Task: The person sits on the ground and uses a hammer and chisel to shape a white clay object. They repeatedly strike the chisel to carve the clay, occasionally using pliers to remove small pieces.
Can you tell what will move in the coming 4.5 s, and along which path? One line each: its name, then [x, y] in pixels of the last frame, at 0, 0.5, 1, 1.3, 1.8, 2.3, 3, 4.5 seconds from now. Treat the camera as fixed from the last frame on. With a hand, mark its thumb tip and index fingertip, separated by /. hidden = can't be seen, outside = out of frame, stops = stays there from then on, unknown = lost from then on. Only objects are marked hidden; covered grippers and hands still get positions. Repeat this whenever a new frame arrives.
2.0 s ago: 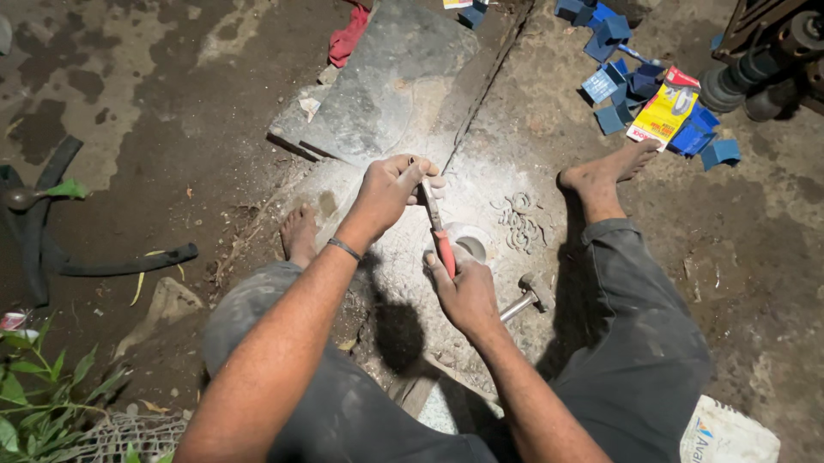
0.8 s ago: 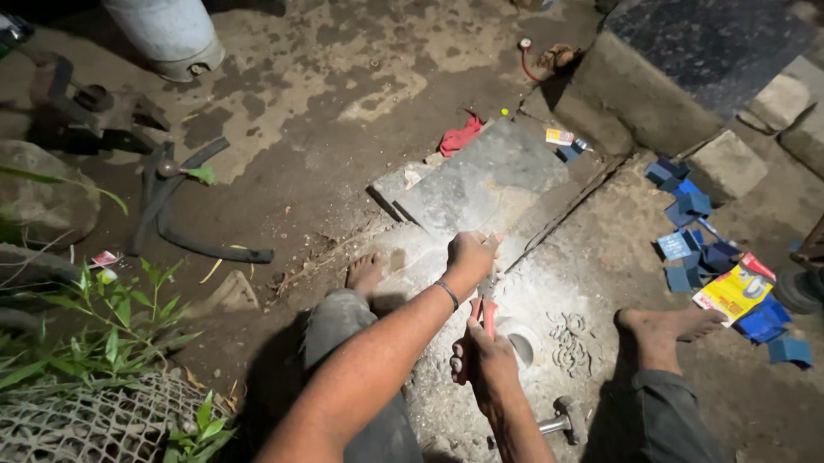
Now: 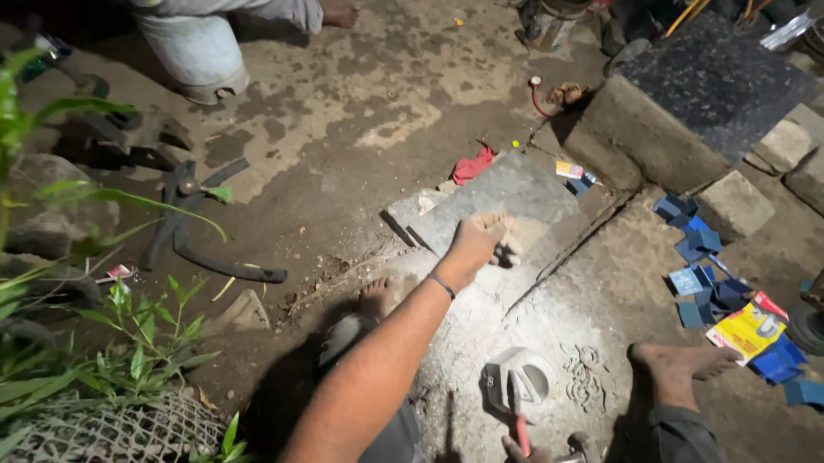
red-handled pliers: [520, 422] [458, 444] [452, 460] outside outside stops
metal hammer: [578, 451] [578, 451] [578, 451] [578, 451] [557, 457] [566, 434] [584, 376] [542, 402]
small copper wire piece: [497, 225] [502, 217] [504, 215] [524, 225] [509, 242] [511, 244] [521, 377] [527, 380]
left hand: [509, 222]/[516, 233] [508, 222]/[509, 227] [498, 216]/[509, 213] [516, 228]/[525, 228] [500, 243]/[506, 244] [501, 248]/[506, 249] [514, 372]/[515, 371] [519, 380]/[520, 377]
right hand: [500, 421]/[503, 429] outside outside [471, 449]/[479, 451] [535, 431]/[533, 444] [557, 411]/[554, 416] [548, 401]/[552, 424] [521, 435]/[525, 454]

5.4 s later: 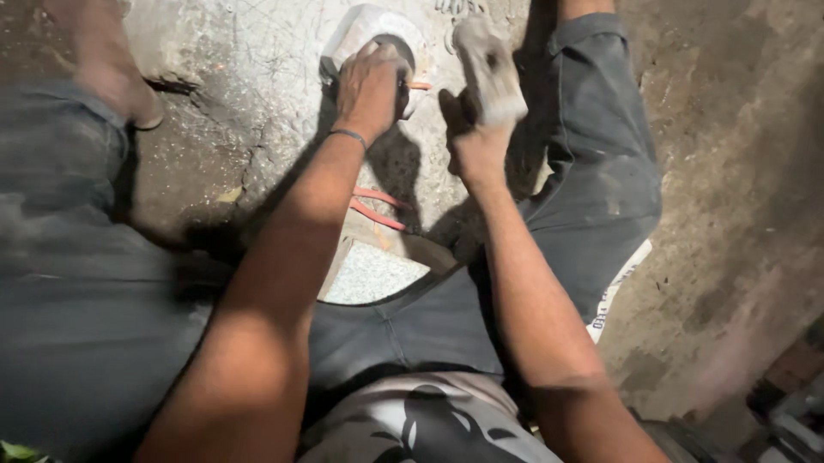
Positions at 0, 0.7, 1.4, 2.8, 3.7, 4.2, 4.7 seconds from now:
metal hammer: [487, 80] [447, 101] [455, 104] [474, 111] [386, 178] stops
small copper wire piece: [418, 86] [413, 87] hidden [417, 92] [414, 114] [430, 119] [409, 100]
left hand: [398, 77]/[406, 74] [399, 86]/[402, 86] [400, 91]/[400, 87] [415, 85]/[396, 85] [404, 135]/[405, 122] [307, 98]/[291, 52] unknown
right hand: [443, 112]/[453, 128] [431, 129]/[439, 145] [428, 118]/[441, 135] [440, 122]/[453, 151] [407, 120]/[406, 111] [427, 129]/[432, 114] [410, 112]/[415, 98]

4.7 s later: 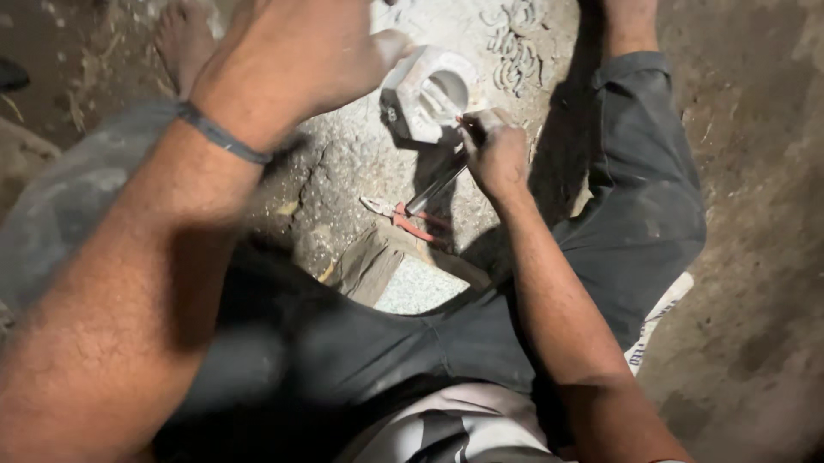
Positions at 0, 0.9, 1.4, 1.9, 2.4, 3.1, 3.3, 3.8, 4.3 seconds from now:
small copper wire piece: [462, 120] [453, 121] [461, 105] [453, 110] [445, 135] [457, 102] [445, 105] [456, 82] [455, 103]
right hand: [462, 131]/[468, 118] [451, 114]/[462, 114] [462, 106]/[469, 93] [443, 117]/[457, 117] [444, 119]/[458, 114] [449, 111]/[457, 104] [439, 114]/[451, 116] [457, 99]/[465, 85] [457, 117]/[465, 111]

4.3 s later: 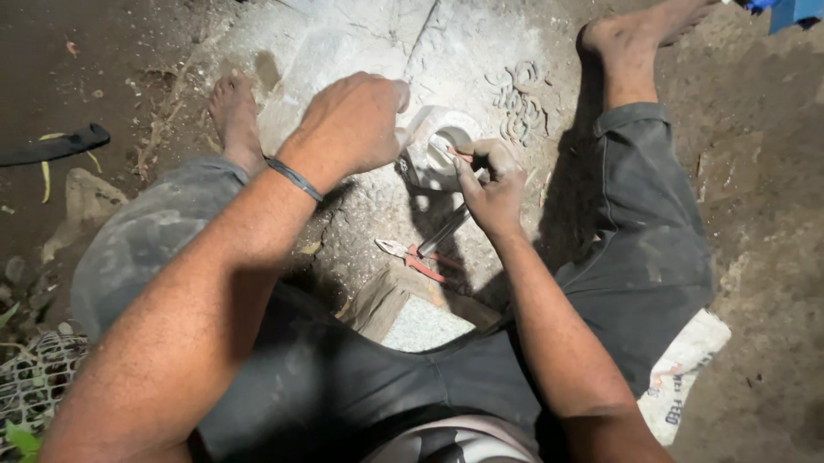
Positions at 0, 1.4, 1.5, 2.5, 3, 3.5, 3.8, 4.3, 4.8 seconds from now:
metal hammer: [447, 228] [447, 228] [447, 228] [447, 228] [447, 228] [447, 228] [447, 228] [484, 213] [594, 177]
small copper wire piece: [460, 156] hidden hidden hidden hidden hidden [481, 127] [425, 137] [447, 169]
left hand: [396, 134]/[385, 123] [330, 103]/[311, 77] [339, 139]/[328, 117] [407, 19]/outside [376, 142]/[366, 102] [450, 134]/[444, 115] [481, 125]/[476, 118] [413, 140]/[418, 131] [435, 167]/[441, 163]
right hand: [462, 168]/[469, 162] [633, 211]/[633, 214] [616, 273]/[625, 264] [537, 156]/[543, 145] [499, 145]/[505, 139] [514, 124]/[521, 127] [486, 158]/[498, 157] [473, 212]/[472, 219] [541, 186]/[540, 196]

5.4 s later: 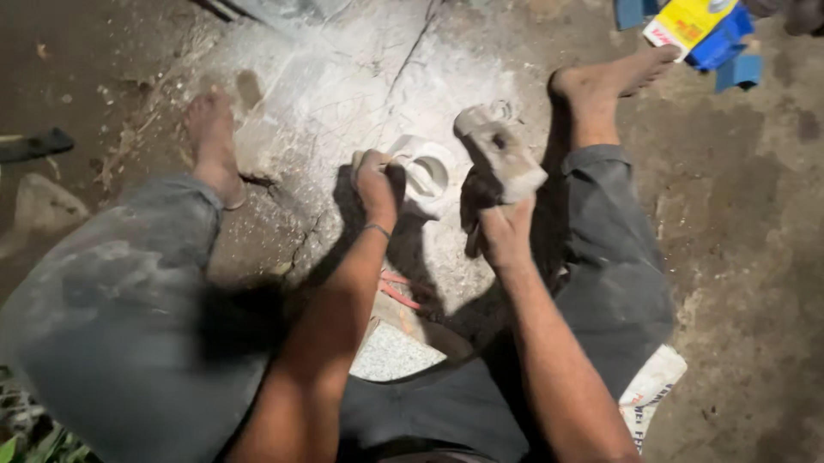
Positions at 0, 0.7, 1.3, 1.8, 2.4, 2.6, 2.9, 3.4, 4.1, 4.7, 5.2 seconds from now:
metal hammer: [500, 159] [440, 171] [441, 162] [453, 153] [502, 144] [507, 194] [479, 153] [441, 167] [457, 164] [474, 156] [515, 169]
small copper wire piece: [398, 161] [397, 161] [406, 156] [407, 151] [411, 161] [415, 163] [412, 162] [414, 157] [416, 152] [419, 165] [421, 177]
left hand: [392, 165]/[390, 163] [401, 160]/[395, 157] [404, 158]/[402, 150] [400, 155]/[406, 146] [409, 173]/[409, 166] [409, 174]/[411, 172] [413, 172]/[408, 170] [405, 170]/[412, 156] [404, 157]/[409, 151] [421, 160]/[424, 153] [421, 185]/[419, 182]
right hand: [477, 191]/[473, 197] [439, 189]/[441, 193] [437, 175]/[441, 183] [441, 174]/[447, 183] [481, 185]/[485, 198] [460, 203]/[467, 201] [461, 179]/[467, 198] [433, 191]/[450, 197] [446, 181]/[452, 197] [460, 173]/[462, 193] [485, 192]/[493, 205]

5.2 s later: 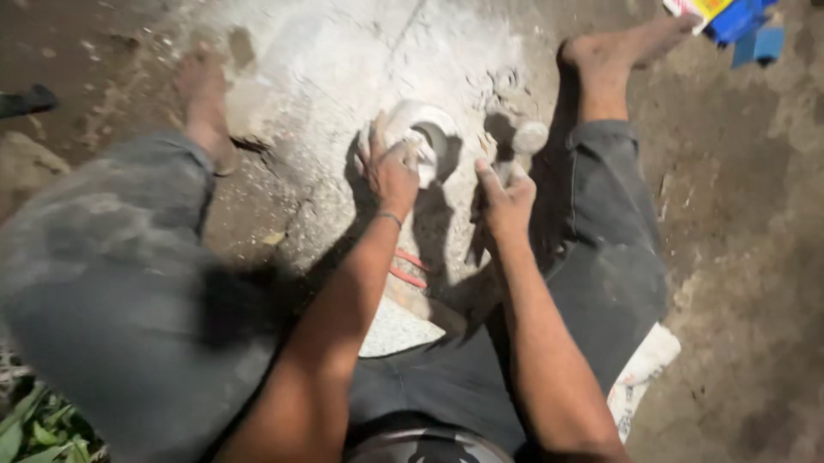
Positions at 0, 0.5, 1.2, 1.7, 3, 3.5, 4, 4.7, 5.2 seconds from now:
metal hammer: [516, 143] [464, 143] [444, 154] [481, 142] [441, 154] [455, 149] [451, 152] [476, 144] [482, 146]
small copper wire piece: [412, 144] [419, 142] [420, 145] [422, 148] hidden hidden hidden [431, 146] [434, 144]
left hand: [411, 152]/[410, 149] [420, 159]/[420, 150] [421, 164]/[420, 154] [420, 157]/[407, 132] [418, 159]/[413, 146] [423, 162]/[420, 151] [419, 161]/[420, 154] [421, 164]/[419, 153] [421, 155]/[424, 147]
right hand: [483, 166]/[489, 179] [449, 171]/[453, 192] [438, 183]/[447, 198] [458, 175]/[461, 172] [440, 174]/[449, 175] [444, 178]/[450, 192] [451, 171]/[457, 177] [456, 180]/[465, 193] [457, 178]/[463, 180]

